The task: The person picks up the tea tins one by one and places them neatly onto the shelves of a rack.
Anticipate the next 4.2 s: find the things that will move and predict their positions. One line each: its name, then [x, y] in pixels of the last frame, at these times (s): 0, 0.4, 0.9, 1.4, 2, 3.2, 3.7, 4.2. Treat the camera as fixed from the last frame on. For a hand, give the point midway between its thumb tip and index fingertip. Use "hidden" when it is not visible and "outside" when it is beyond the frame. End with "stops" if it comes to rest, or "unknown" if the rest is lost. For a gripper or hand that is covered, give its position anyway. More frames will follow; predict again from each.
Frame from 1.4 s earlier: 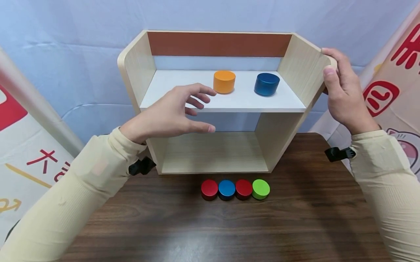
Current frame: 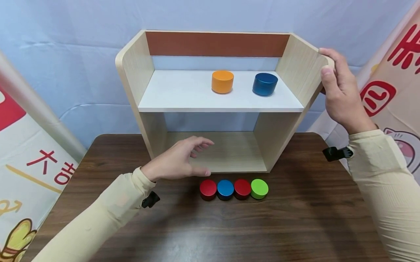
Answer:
left hand: [216, 158] [212, 168] [211, 177] [212, 184] [212, 187] [214, 190] stops

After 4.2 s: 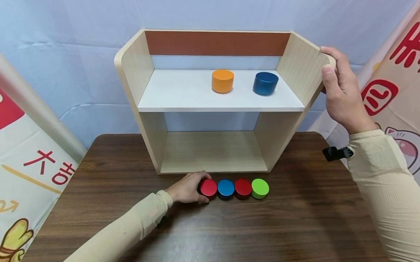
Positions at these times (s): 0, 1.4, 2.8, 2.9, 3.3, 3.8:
round red tea tin: [209, 189] [204, 174] [198, 120] [196, 114] [188, 91] [184, 81]
left hand: [215, 190] [211, 177] [206, 124] [204, 118] [197, 93] [193, 79]

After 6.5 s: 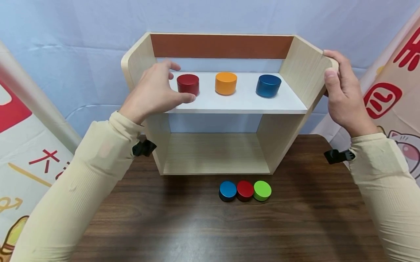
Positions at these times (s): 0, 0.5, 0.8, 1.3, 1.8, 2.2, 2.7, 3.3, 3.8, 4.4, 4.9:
round blue tea tin: [228, 191] [228, 191] [228, 191] [228, 191] [228, 191] [228, 191] [228, 191] [228, 191] [229, 190] [229, 190] [232, 175]

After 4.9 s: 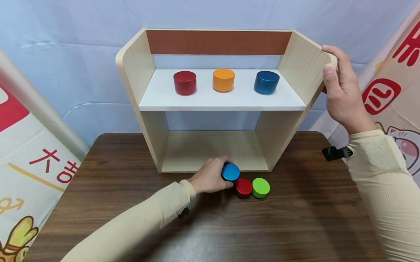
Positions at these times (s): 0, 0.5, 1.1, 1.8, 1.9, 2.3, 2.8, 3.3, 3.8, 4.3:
round blue tea tin: [230, 173] [242, 154] [246, 146] [247, 150] stops
left hand: [238, 173] [249, 155] [252, 147] [253, 151] [253, 152] [253, 152] [253, 152] [250, 149] [239, 148] [238, 163]

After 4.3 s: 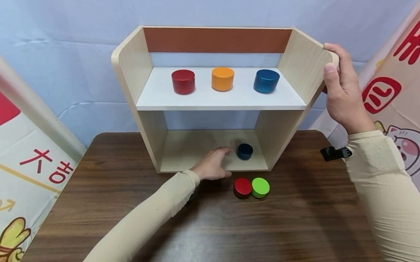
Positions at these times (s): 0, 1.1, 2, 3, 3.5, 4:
round red tea tin: [243, 188] [243, 188] [243, 187] [231, 166] [222, 149] [218, 146]
left hand: [238, 163] [250, 189] [250, 189] [239, 167] [229, 151] [225, 146]

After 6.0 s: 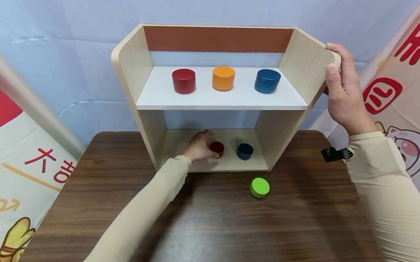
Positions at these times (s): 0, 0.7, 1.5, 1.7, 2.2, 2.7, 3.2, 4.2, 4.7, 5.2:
round lime green tea tin: [260, 188] [260, 188] [260, 188] [260, 188] [261, 187] [262, 187] [261, 186] [244, 173] [222, 162] [201, 151]
left hand: [221, 145] [247, 161] [263, 184] [265, 185] [267, 185] [267, 187] [267, 187] [252, 174] [231, 162] [209, 151]

